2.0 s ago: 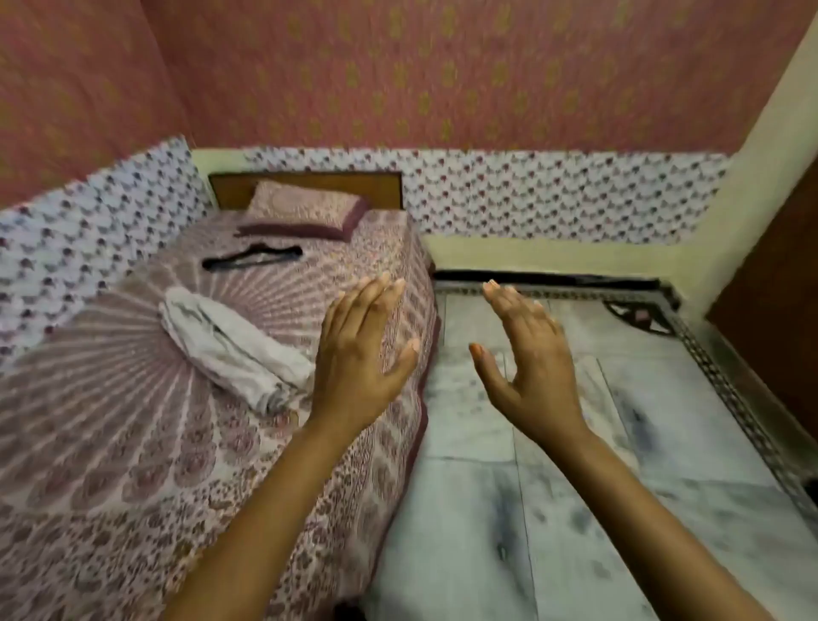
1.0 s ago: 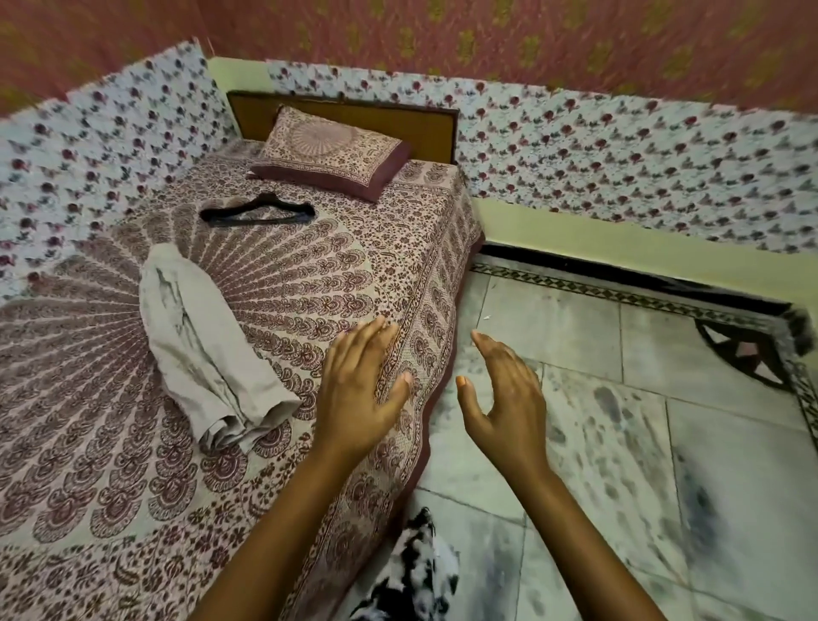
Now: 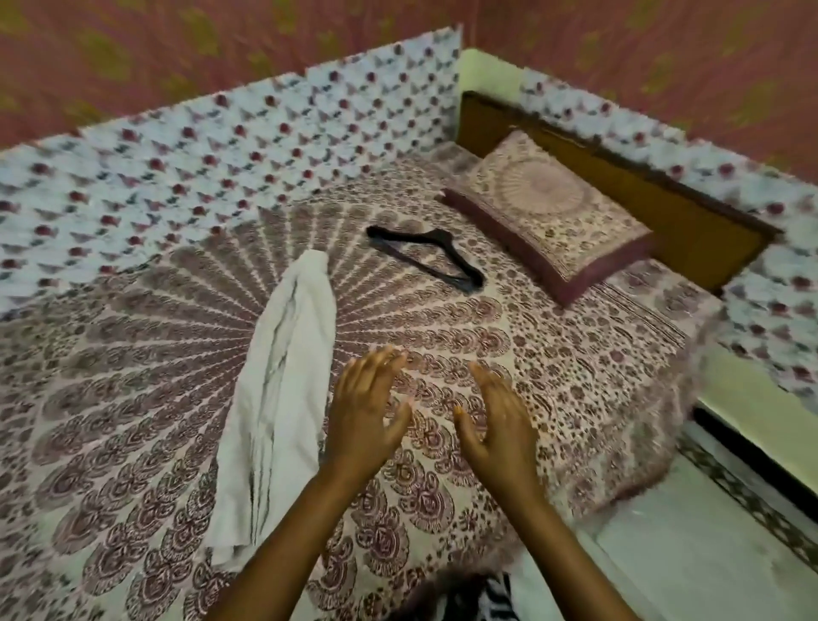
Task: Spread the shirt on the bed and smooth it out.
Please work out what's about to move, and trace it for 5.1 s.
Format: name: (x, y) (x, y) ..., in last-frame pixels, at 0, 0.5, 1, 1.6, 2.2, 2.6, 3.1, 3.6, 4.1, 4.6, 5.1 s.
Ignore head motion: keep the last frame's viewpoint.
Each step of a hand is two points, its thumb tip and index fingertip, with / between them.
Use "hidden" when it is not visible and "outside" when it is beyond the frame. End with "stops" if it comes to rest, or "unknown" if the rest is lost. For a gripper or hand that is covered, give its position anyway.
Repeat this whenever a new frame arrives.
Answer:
off-white long-sleeved shirt: (281, 391) (281, 391) (281, 391) (303, 382) (301, 397) (297, 396) (283, 338) (298, 304) (268, 368) outside (259, 319)
left hand: (410, 395)/(404, 355) (315, 316)/(305, 295) (253, 280)/(251, 282) (273, 289)/(270, 288) (277, 286)/(271, 284) (283, 275)/(277, 271) (242, 220)/(235, 215) (152, 163)/(154, 150) outside unknown
right hand: (458, 406)/(469, 361) (354, 304)/(364, 284) (297, 279)/(303, 270) (299, 294)/(302, 285) (347, 272)/(351, 271) (328, 278)/(335, 279) (299, 196)/(300, 204) (266, 74)/(274, 97) outside unknown

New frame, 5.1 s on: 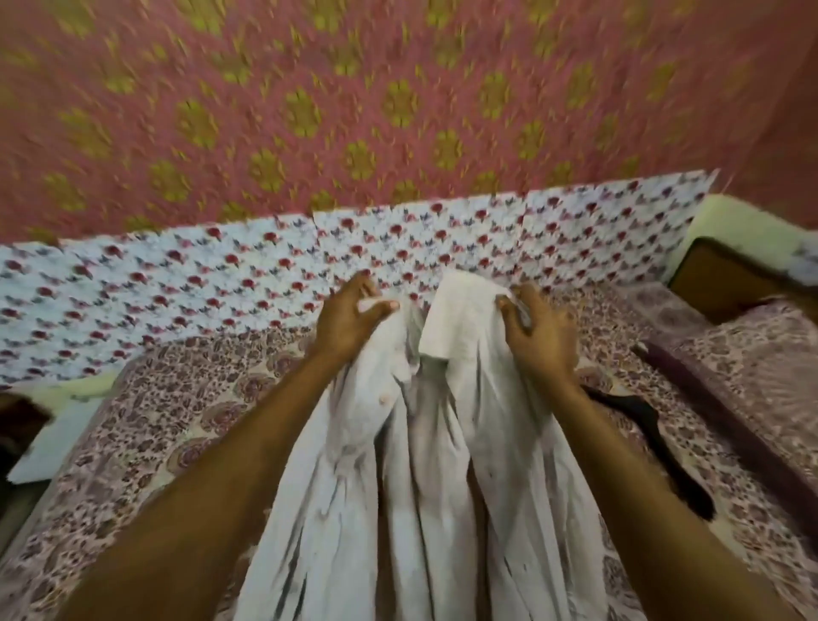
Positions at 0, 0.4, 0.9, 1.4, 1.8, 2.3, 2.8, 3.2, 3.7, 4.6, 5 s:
off-white long-sleeved shirt: (435, 538) (451, 521) (443, 535) (443, 536) (438, 530) (435, 531) (431, 545) (440, 525) (452, 513) (449, 531) (447, 542)
left hand: (401, 300)/(379, 300) (414, 375)/(401, 369) (367, 518)/(362, 505) (309, 613)/(293, 583) (285, 601)/(291, 582) (304, 607)/(293, 606) outside outside outside outside outside
right hand: (505, 292)/(512, 282) (476, 386)/(482, 374) (476, 535)/(482, 522) (388, 581)/(398, 554) outside outside (346, 541)/(354, 549) (425, 534)/(426, 533) (431, 536)/(445, 546) outside outside

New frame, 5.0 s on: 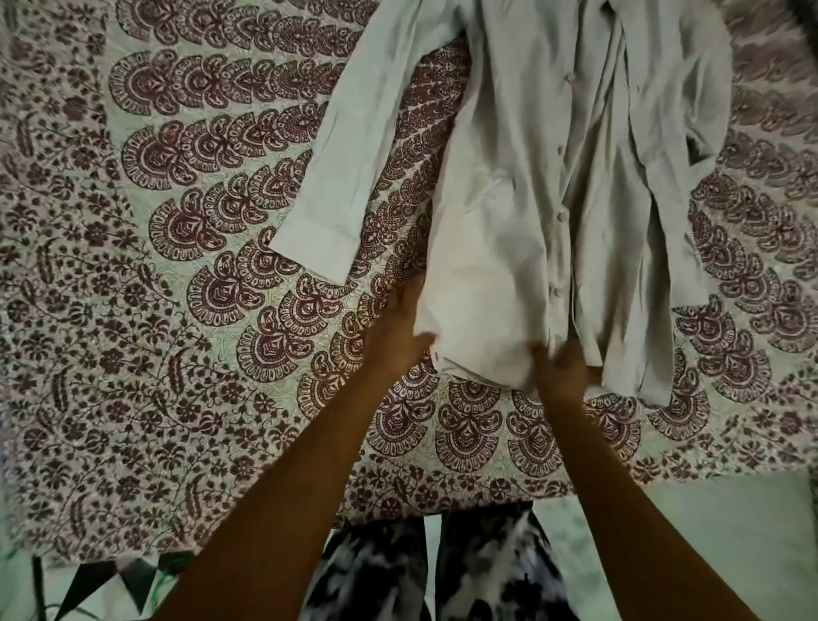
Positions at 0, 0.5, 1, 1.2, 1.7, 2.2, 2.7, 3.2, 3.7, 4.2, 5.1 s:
off-white long-sleeved shirt: (569, 147) (576, 152) (569, 159) (557, 159) (550, 164) (532, 167) (541, 161) (537, 147) (513, 138) (451, 104) (455, 126)
left hand: (434, 335)/(418, 274) (425, 355)/(411, 293) (398, 278)/(396, 262) (325, 271)/(332, 263) (394, 345)/(376, 298) (282, 327)/(284, 309) (358, 356)/(341, 352) (309, 282)/(320, 271) (302, 214)/(290, 208) (93, 133)/(87, 130) (107, 194)/(77, 165)
right hand: (531, 339)/(553, 338) (608, 341)/(611, 333) (590, 335)/(593, 329) (531, 327)/(530, 321) (573, 339)/(578, 333) (505, 337)/(507, 341) (523, 359)/(529, 367) (519, 309)/(523, 314) (352, 222)/(357, 217) (217, 129)/(228, 144) (319, 161)/(321, 141)

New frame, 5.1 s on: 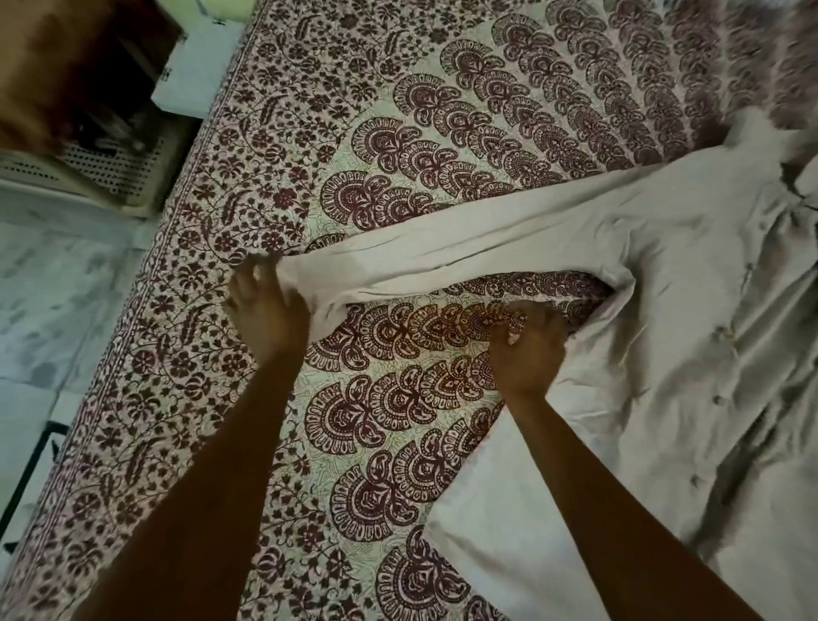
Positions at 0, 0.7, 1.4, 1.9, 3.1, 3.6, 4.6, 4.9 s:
off-white long-sleeved shirt: (716, 391) (708, 387) (732, 372) (737, 392) (705, 309) (708, 319) (728, 388) (736, 399)
left hand: (287, 290)/(273, 257) (308, 361)/(316, 338) (280, 258)/(285, 237) (542, 231)/(550, 222) (639, 107)/(624, 101) (636, 151)/(638, 131) (473, 503)/(452, 482) (447, 507)/(426, 475)
right hand: (500, 328)/(508, 309) (502, 306)/(526, 262) (556, 305)/(576, 280) (706, 280)/(708, 261) (774, 121)/(763, 133) (760, 155)/(789, 162) (638, 536)/(652, 529) (672, 602)/(670, 599)

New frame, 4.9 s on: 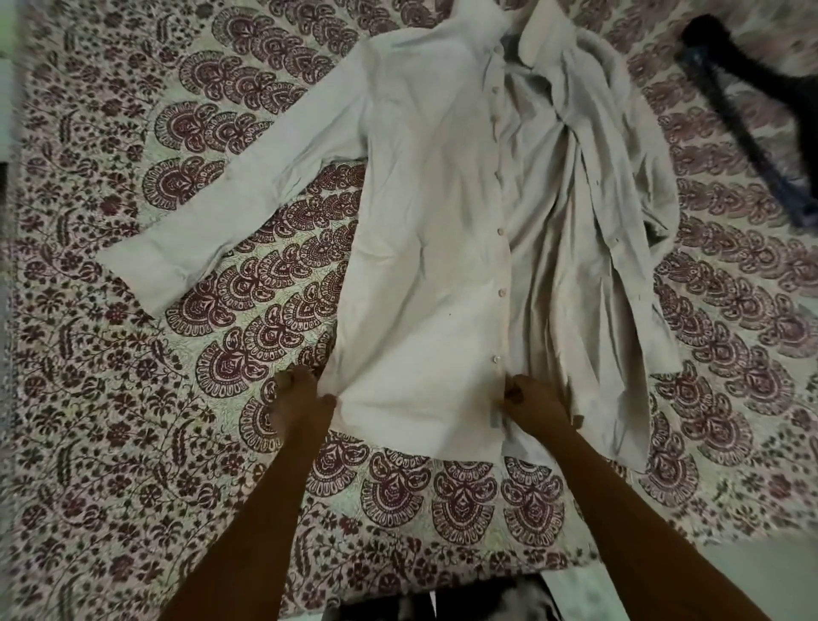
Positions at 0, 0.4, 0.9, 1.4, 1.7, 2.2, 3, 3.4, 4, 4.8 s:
off-white long-sleeved shirt: (498, 237) (515, 242) (517, 239) (593, 245) (583, 243) (566, 246) (519, 230) (529, 238) (554, 245) (527, 238)
left hand: (333, 400)/(310, 384) (426, 398)/(430, 385) (603, 351)/(597, 340) (634, 308)/(628, 302) (666, 306)/(661, 299) (663, 296)/(659, 291) (556, 398)/(528, 390) (524, 417)/(503, 403) (594, 357)/(607, 340) (505, 393)/(481, 371)
right hand: (505, 398)/(508, 398) (593, 363)/(586, 354) (646, 343)/(662, 344) outside outside outside (642, 390)/(643, 384) (689, 380)/(690, 372) (622, 415)/(606, 387) (686, 432)/(698, 425)

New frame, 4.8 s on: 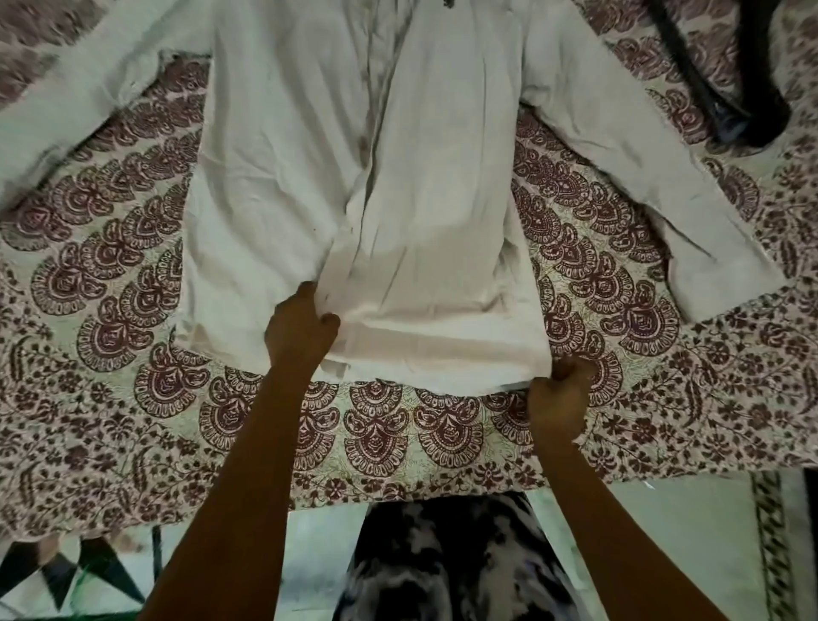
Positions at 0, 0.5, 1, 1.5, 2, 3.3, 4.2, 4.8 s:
off-white long-sleeved shirt: (364, 141) (365, 146) (372, 154) (380, 157) (379, 157) (371, 181) (372, 157) (379, 171)
left hand: (334, 317)/(317, 294) (332, 334)/(322, 291) (431, 346)/(401, 308) (336, 300)/(321, 303) (347, 341)/(340, 330) (381, 397)/(378, 379) (346, 276)/(340, 273) (398, 65)/(403, 64)
right hand: (542, 368)/(561, 362) (540, 357)/(556, 325) (552, 351)/(586, 348) (570, 376)/(569, 354) (571, 380)/(584, 354) (560, 391)/(565, 376) (531, 288)/(526, 281) (516, 70)/(515, 50)

